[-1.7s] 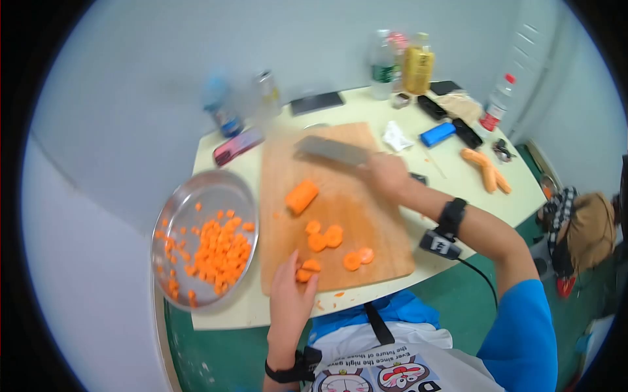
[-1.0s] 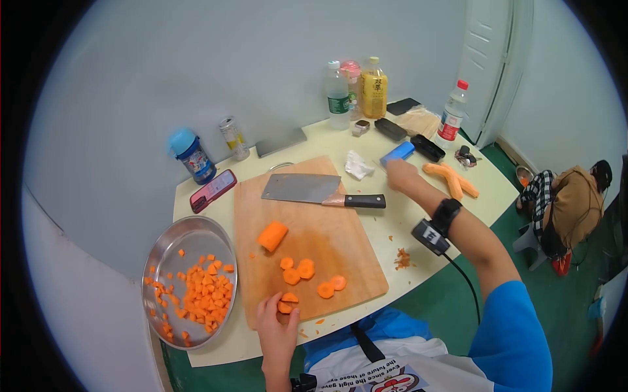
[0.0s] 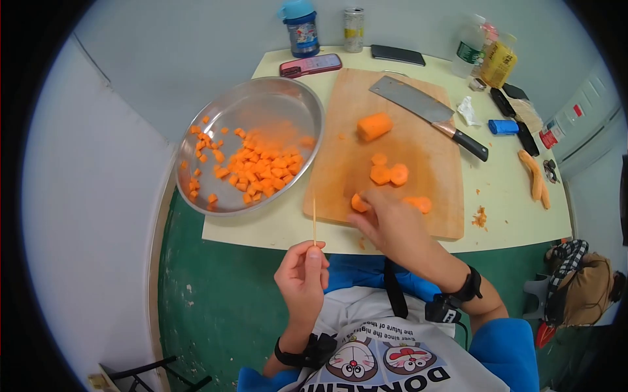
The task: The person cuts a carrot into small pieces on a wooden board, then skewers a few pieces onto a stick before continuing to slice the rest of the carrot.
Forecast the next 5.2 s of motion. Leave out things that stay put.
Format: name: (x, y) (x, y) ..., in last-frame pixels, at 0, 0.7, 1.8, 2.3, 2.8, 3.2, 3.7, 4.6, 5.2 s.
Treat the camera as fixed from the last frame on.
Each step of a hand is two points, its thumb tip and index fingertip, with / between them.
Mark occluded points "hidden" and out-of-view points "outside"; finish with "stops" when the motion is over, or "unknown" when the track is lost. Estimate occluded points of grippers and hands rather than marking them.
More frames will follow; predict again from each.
thin wooden skewer: (314, 220) (338, 228) (389, 253) (389, 270) (388, 269) (392, 270) (392, 273) (399, 249) (391, 253)
half-round carrot piece: (359, 203) (370, 190) (436, 222) (437, 241) (436, 242) (439, 243) (439, 247) (419, 247) (410, 252)
left hand: (315, 249)/(322, 245) (333, 256)/(332, 246) (394, 271)/(397, 260) (394, 279)/(395, 280) (392, 277)/(395, 281) (394, 276)/(395, 275) (398, 283)/(404, 288) (399, 270)/(399, 266) (393, 249)/(398, 249)
right hand: (355, 219)/(371, 207) (371, 197)/(375, 185) (463, 213)/(444, 208) (454, 241)/(445, 231) (449, 246)/(444, 235) (449, 249)/(446, 236) (449, 252)/(446, 239) (427, 255)/(421, 238) (418, 279)/(425, 232)

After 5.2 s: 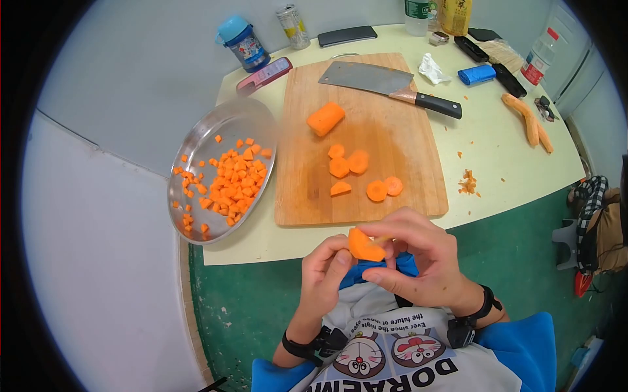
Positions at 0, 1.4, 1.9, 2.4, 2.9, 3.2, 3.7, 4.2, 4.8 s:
thin wooden skewer: (378, 242) (381, 230) (388, 224) (385, 219) (399, 217) (400, 221) (408, 218) (314, 216) (244, 213)
half-round carrot piece: (365, 247) (361, 230) (370, 224) (371, 218) (385, 217) (384, 221) (393, 219) (374, 160) (250, 157)
left hand: (345, 248)/(357, 244) (335, 235)/(335, 227) (337, 238)/(335, 230) (340, 239)/(340, 232) (349, 252)/(348, 245) (347, 259)/(350, 250) (347, 257)/(364, 266) (245, 234)/(256, 230) (232, 250)/(238, 244)
right hand: (366, 279)/(361, 227) (366, 260)/(370, 204) (361, 240)/(361, 212) (363, 232)/(359, 212) (383, 230)/(375, 218) (382, 236)/(374, 222) (391, 235)/(382, 222) (379, 138)/(355, 172) (245, 149)/(249, 167)

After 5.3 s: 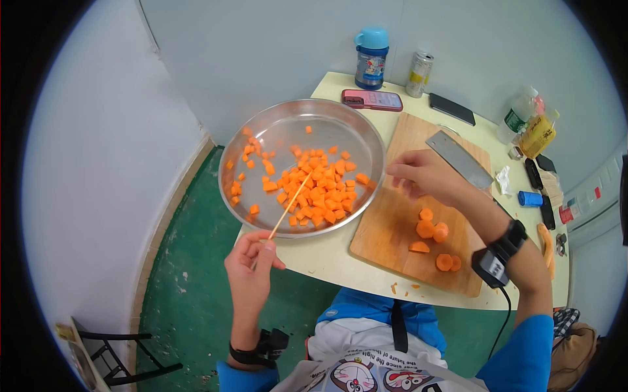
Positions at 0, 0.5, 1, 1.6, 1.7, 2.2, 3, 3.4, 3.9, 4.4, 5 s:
steel cleaver with black handle: (469, 167) (469, 167) (469, 167) (470, 171) (470, 171) (519, 179) (458, 250) (435, 253) (428, 253) (426, 252) (424, 247)
thin wooden skewer: (289, 206) (319, 128) (333, 129) stops
half-round carrot piece: (419, 247) (419, 247) (419, 247) (412, 242) (410, 233) hidden hidden hidden hidden hidden hidden
left hand: (269, 239)/(273, 234) (290, 133)/(292, 129) (324, 115)/(324, 103) (416, 248)/(416, 237) (409, 236)/(407, 226) (390, 220)/(389, 196) (382, 237)/(377, 217) (413, 201)/(417, 186) (406, 206)/(410, 195) (404, 206)/(410, 197) (403, 202)/(408, 192)
right hand: (392, 172)/(392, 178) (500, 226)/(501, 224) (513, 254)/(513, 252) (483, 202)/(490, 197) (483, 201)/(489, 197) (524, 228)/(521, 228) (485, 303)/(485, 287) (464, 301)/(464, 287) (459, 299)/(459, 286) (456, 304)/(457, 287) (454, 304)/(456, 288)

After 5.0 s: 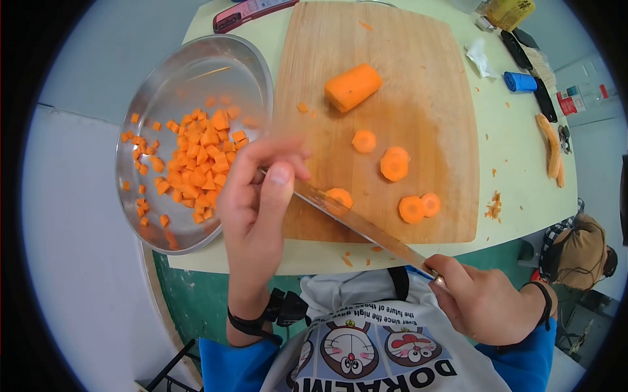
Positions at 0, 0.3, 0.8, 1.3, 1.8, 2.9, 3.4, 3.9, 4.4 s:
steel cleaver with black handle: (358, 224) (370, 235) (517, 180) (522, 179) (520, 176) (515, 177) (520, 175) (410, 252) (372, 258)
round carrot slice: (338, 201) (338, 201) (340, 201) (291, 181) hidden hidden hidden hidden hidden
round carrot slice: (394, 164) (394, 164) (394, 164) (394, 164) (394, 164) (394, 164) (375, 186) (355, 209) (355, 209)
left hand: (285, 166)/(297, 137) (284, 161)/(295, 131) (346, 213)/(334, 180) (301, 193)/(291, 177) (212, 173)/(199, 152) (257, 177)/(243, 153) (389, 206)/(383, 171) (245, 208)/(258, 128) (307, 175)/(307, 147)
right hand: (434, 290)/(434, 267) (433, 288)/(438, 272) (512, 256)/(515, 244) (517, 226)/(513, 237) (512, 223)/(509, 232) (506, 228)/(508, 223) (504, 234)/(506, 220) (460, 298)/(461, 273) (440, 294)/(441, 271)

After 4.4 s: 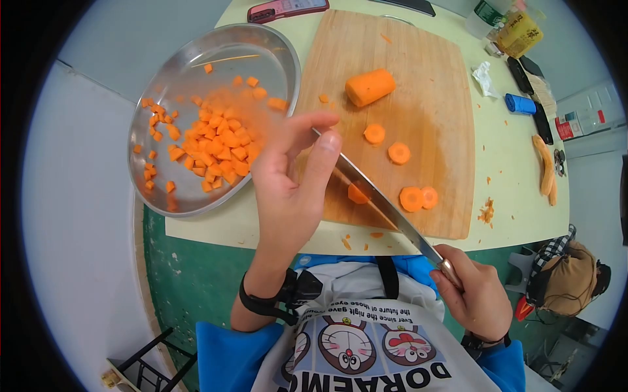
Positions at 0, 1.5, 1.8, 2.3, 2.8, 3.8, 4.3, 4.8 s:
steel cleaver with black handle: (383, 206) (436, 168) (501, 161) (490, 163) (490, 165) (399, 197) (380, 199) (375, 192)
left hand: (331, 138)/(332, 118) (330, 163)/(320, 128) (373, 205)/(367, 178) (243, 131)/(227, 112) (283, 145)/(272, 132) (276, 121)/(282, 94) (330, 112)/(343, 103) (323, 122)/(334, 101)
right hand: (435, 276)/(436, 253) (474, 269)/(478, 253) (509, 233)/(507, 243) (503, 220)/(500, 227) (497, 221)/(501, 218) (452, 270)/(454, 247) (432, 271)/(433, 245) (433, 262)/(436, 225)

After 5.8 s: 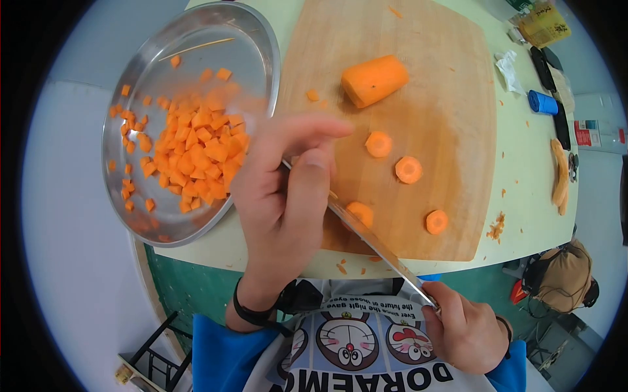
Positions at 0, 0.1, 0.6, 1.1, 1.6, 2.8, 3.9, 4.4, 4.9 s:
steel cleaver with black handle: (363, 233) (363, 231) (400, 257) (498, 201) (507, 204) (522, 198) (401, 259) (394, 251) (396, 248)
round carrot slice: (358, 216) (358, 216) (358, 216) (361, 213) (328, 193) hidden hidden hidden hidden
round carrot slice: (436, 221) (436, 221) (436, 221) (436, 221) (436, 221) (383, 224) (367, 220) stops
left hand: (314, 154)/(337, 127) (313, 150)/(335, 126) (312, 127)/(326, 94) (366, 228)/(365, 202) (327, 203)/(334, 169) (382, 234)/(385, 214) (338, 187)/(366, 188) (333, 184)/(365, 177) (324, 179)/(352, 170)
right hand: (426, 314)/(430, 287) (425, 314)/(429, 286) (433, 315)/(442, 292) (505, 292)/(514, 271) (513, 278)/(518, 263) (521, 272)/(524, 259) (462, 294)/(469, 281) (460, 293)/(469, 285) (458, 290)/(470, 285)

